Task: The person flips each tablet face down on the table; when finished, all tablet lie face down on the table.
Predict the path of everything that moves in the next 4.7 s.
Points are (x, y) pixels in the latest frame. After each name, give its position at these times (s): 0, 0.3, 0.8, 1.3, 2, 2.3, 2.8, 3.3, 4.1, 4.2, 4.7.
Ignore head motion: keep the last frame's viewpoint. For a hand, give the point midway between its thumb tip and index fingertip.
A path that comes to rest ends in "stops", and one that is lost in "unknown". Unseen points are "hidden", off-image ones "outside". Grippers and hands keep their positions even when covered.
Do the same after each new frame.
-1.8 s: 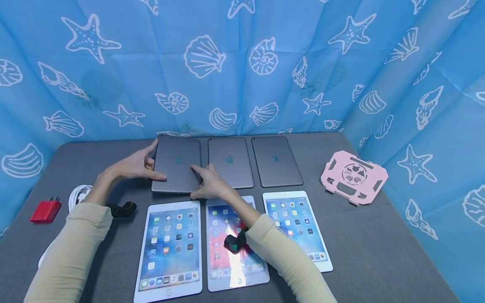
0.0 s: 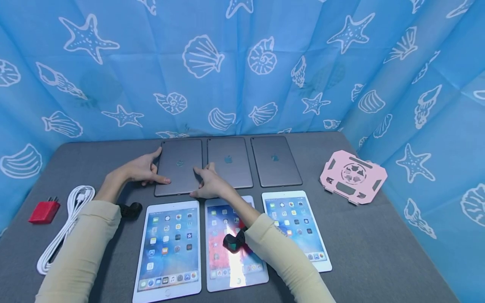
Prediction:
left hand: (170, 163) (170, 163) (175, 162) (204, 162) (253, 183) (264, 194) (275, 203) (276, 205) (279, 204) (280, 203) (286, 203)
right hand: (196, 179) (197, 179) (195, 183) (218, 188) (278, 206) (298, 230) (317, 250) (316, 249) (320, 238) (319, 238) (307, 238)

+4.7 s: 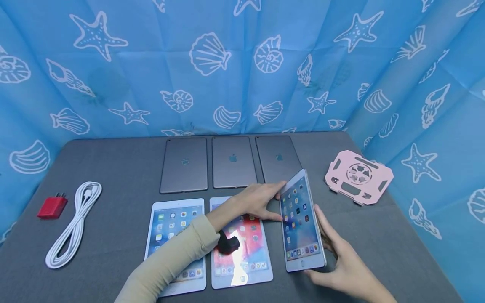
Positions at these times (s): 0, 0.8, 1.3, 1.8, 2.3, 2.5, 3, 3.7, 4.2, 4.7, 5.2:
white and gold tablet with blue wallpaper: (301, 221) (293, 218) (283, 216) (278, 219) (279, 222) (280, 223) (289, 227) (298, 228) stops
left hand: (291, 202) (296, 180) (289, 180) (279, 184) (272, 189) (270, 192) (273, 199) (281, 203) stops
right hand: (313, 237) (301, 238) (285, 243) (282, 245) (285, 247) (289, 248) (301, 250) (313, 249) stops

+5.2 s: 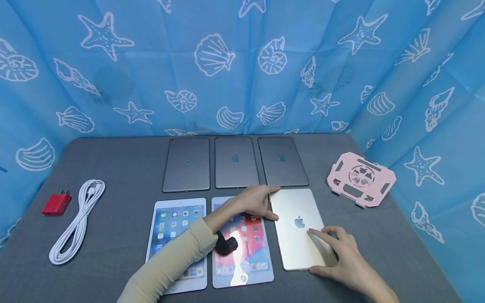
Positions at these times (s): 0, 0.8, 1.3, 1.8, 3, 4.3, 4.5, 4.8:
white and gold tablet with red wallpaper: (241, 239) (241, 239) (241, 239) (241, 239) (241, 239) (244, 234) (248, 233) (252, 233)
left hand: (285, 203) (261, 199) (232, 204) (225, 209) (226, 210) (231, 209) (236, 209) (244, 209)
right hand: (312, 251) (288, 250) (275, 256) (270, 263) (265, 256) (264, 246) (266, 246) (268, 246)

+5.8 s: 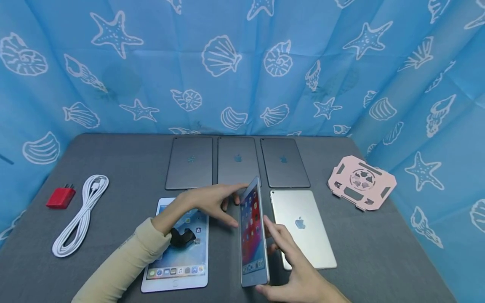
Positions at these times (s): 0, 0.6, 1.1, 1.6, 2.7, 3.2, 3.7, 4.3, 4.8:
white and gold tablet with red wallpaper: (253, 231) (248, 230) (236, 230) (234, 231) (239, 234) (242, 233) (245, 232) stops
left hand: (250, 203) (253, 188) (243, 191) (238, 192) (228, 201) (228, 203) stops
right hand: (265, 248) (256, 251) (243, 257) (240, 259) (254, 260) (260, 258) stops

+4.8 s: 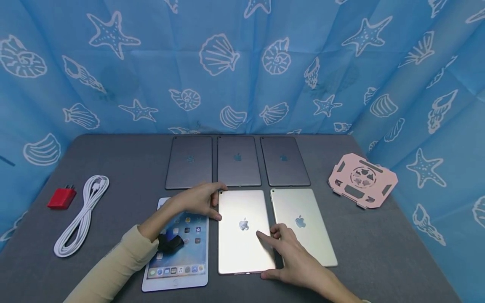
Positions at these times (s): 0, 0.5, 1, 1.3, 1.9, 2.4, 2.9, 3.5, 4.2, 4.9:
white and gold tablet with blue wallpaper: (178, 241) (178, 241) (178, 241) (178, 241) (178, 241) (178, 241) (190, 240) (186, 243) (185, 239) (194, 232)
left hand: (230, 204) (215, 205) (178, 208) (171, 210) (172, 215) (173, 214) (181, 214) (179, 217) (179, 215) (190, 211)
right hand: (262, 255) (249, 258) (238, 260) (220, 266) (207, 265) (206, 263) (201, 262) (216, 259) (212, 251) (215, 242)

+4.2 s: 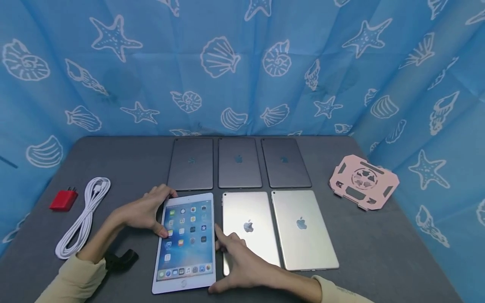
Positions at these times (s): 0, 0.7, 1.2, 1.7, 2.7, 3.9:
white and gold tablet with blue wallpaper: (186, 241) (196, 234) (196, 231) (183, 230) (164, 237) (176, 241)
left hand: (180, 216) (191, 212) (199, 207) (186, 188) (160, 196) (164, 210)
right hand: (213, 253) (216, 243) (207, 240) (189, 247) (185, 274) (191, 271)

